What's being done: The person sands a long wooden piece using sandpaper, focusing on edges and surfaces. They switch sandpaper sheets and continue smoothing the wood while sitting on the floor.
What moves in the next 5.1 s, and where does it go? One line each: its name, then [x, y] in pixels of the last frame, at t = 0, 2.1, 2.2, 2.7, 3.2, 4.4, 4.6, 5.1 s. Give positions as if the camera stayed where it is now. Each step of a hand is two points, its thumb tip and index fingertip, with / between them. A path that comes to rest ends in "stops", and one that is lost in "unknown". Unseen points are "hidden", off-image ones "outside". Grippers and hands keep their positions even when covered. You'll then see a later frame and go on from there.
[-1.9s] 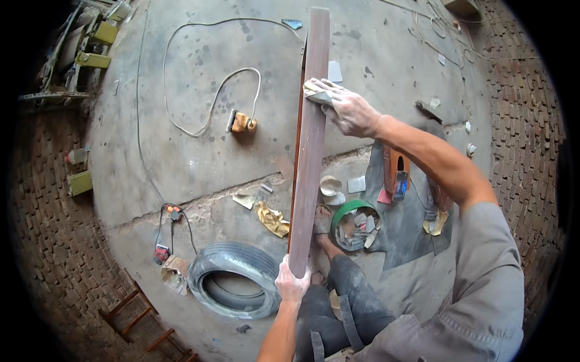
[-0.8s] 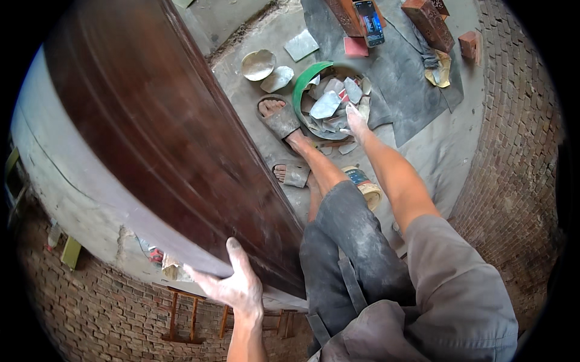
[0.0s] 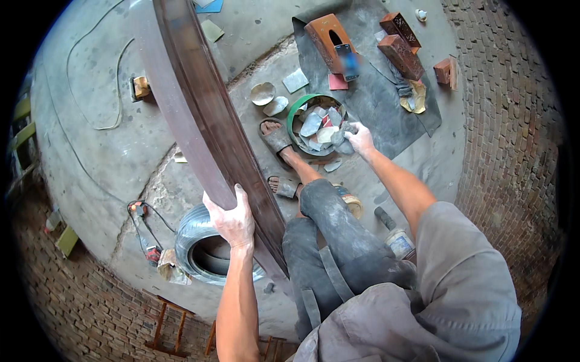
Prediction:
long brown wooden panel: [217, 149] [213, 110] [217, 106] [213, 104] [212, 111] [216, 148] [230, 158] [233, 156]
dark gray sanding pad: [343, 136] outside outside outside outside [183, 94] [160, 40] [165, 41]
left hand: [238, 188]/[212, 185] [257, 192]/[224, 187] [259, 192]/[226, 186] [253, 190]/[223, 186] [253, 190]/[224, 185] [249, 187]/[220, 185] [266, 214]/[239, 214] [272, 221]/[246, 220]
right hand: [345, 132]/[351, 124] outside outside [158, 0]/outside [165, 23]/[146, 7] [201, 102]/[168, 90] [182, 67]/[158, 54] [166, 53]/[156, 41]

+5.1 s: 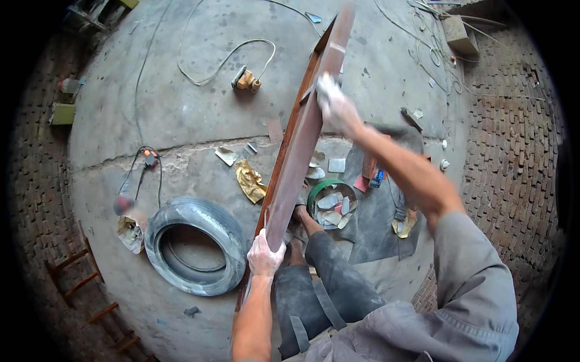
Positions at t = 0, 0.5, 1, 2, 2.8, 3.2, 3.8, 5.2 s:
long brown wooden panel: [289, 181] [282, 188] [275, 216] [279, 215] [266, 250] [262, 263] [256, 283] [246, 295]
dark gray sanding pad: [326, 84] [291, 195] [275, 232] [298, 159] [262, 276] [265, 284] [258, 295] [240, 308]
left hand: [281, 243]/[264, 230] [283, 242]/[265, 229] [267, 277]/[251, 265] [267, 283]/[252, 274] [270, 285]/[252, 277] [256, 314]/[240, 312] [251, 313]/[244, 312] [249, 309]/[240, 310]
right hand: [322, 92]/[321, 78] [306, 208]/[287, 192] [293, 239]/[275, 230] [307, 184]/[287, 169] [284, 280]/[264, 281] [287, 288]/[269, 287] [277, 295]/[259, 298] [248, 310]/[238, 304]

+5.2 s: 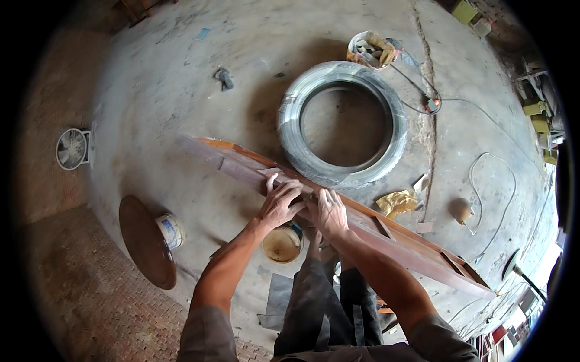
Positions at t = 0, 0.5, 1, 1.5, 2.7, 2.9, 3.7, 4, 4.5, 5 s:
long brown wooden panel: [337, 213] [322, 208] [316, 206] [317, 209] [298, 189] stops
dark gray sanding pad: [306, 194] [280, 191] [279, 196] [296, 205] [210, 159] [205, 156] [201, 155] [210, 158] [206, 157] [221, 169]
left hand: [303, 205]/[301, 192] [285, 202]/[278, 185] [295, 205]/[293, 193] [299, 210]/[296, 194] [217, 169]/[216, 154] [214, 160]/[210, 148] [200, 155]/[200, 145] [216, 168]/[216, 157] [215, 171]/[219, 161] [227, 176]/[229, 163]
right hand: [307, 206]/[315, 193] [344, 238]/[351, 212] [347, 237]/[354, 211] [346, 239]/[354, 214] [359, 239]/[365, 216] stops

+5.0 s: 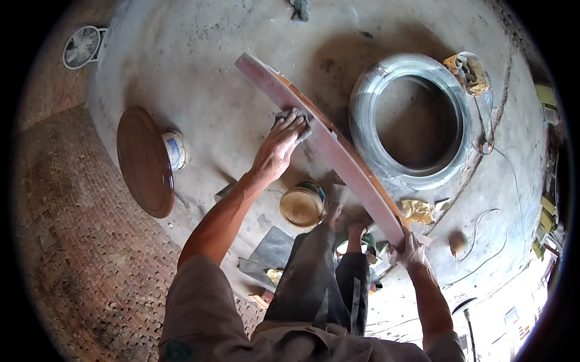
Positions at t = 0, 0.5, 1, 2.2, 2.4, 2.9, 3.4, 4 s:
dark gray sanding pad: [295, 123] [303, 127] [255, 73] [253, 65] [277, 89] [283, 103] [326, 151] [305, 119]
left hand: [298, 134]/[308, 120] [300, 136]/[304, 118] [268, 80]/[265, 69] [273, 84]/[273, 76] [281, 90]/[277, 78] [296, 123]/[299, 118] [338, 173]/[341, 158] [309, 134]/[311, 125]

